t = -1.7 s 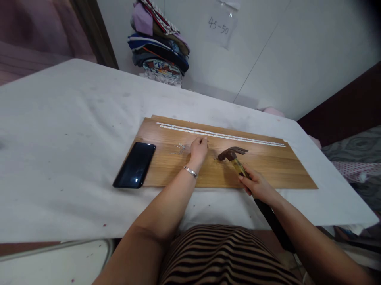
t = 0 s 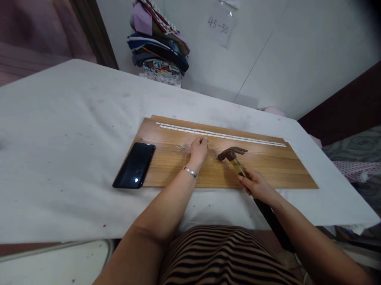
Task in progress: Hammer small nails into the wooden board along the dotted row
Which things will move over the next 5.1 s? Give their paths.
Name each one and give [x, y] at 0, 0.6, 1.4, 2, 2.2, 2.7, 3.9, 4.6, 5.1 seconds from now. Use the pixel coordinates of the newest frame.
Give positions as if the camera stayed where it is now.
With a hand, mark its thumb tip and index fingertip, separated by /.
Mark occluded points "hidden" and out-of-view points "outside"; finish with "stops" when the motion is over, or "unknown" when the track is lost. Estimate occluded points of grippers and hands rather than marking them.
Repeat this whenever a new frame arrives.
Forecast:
claw hammer with yellow and black handle: [243, 174] [244, 174] [244, 174] [244, 174] [243, 174] [243, 173] [243, 176] [244, 165] [211, 161]
left hand: [205, 138]/[208, 143] [206, 138]/[208, 143] [205, 138]/[208, 143] [205, 138]/[208, 143] [206, 138]/[208, 143] [210, 143]/[212, 147] [209, 148]/[210, 151] [220, 143]/[219, 148] [222, 130]/[221, 139]
right hand: [237, 177]/[236, 174] [237, 177]/[235, 171] [237, 177]/[235, 173] [237, 177]/[235, 172] [236, 177]/[234, 173] [236, 177]/[232, 170] [236, 178]/[231, 168] [237, 162]/[234, 149] [207, 157]/[210, 134]

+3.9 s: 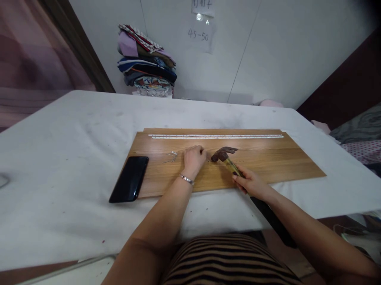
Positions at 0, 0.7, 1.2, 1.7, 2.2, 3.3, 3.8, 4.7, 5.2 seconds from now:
claw hammer with yellow and black handle: [238, 174] [237, 163] [201, 163] [190, 180] [197, 192] stops
left hand: [203, 151]/[205, 153] [210, 144]/[212, 149] [206, 132]/[209, 140] [202, 151]/[202, 157] [213, 161]/[210, 166] [214, 161]/[212, 167] [212, 158]/[211, 162] stops
right hand: [231, 177]/[227, 168] [228, 161]/[225, 148] [197, 161]/[197, 137] [251, 142]/[248, 137] [251, 145]/[248, 141] stops

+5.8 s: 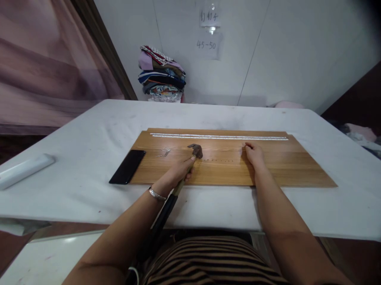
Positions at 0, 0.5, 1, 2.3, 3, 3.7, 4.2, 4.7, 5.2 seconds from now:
claw hammer with yellow and black handle: [180, 184] [181, 184] [180, 184] [179, 184] [179, 182] [179, 175] [177, 178] stops
left hand: [195, 157]/[198, 162] [197, 157]/[197, 163] [196, 156]/[198, 161] [197, 157]/[198, 162] [197, 158]/[193, 167] [195, 158]/[192, 167] [195, 158]/[195, 165] stops

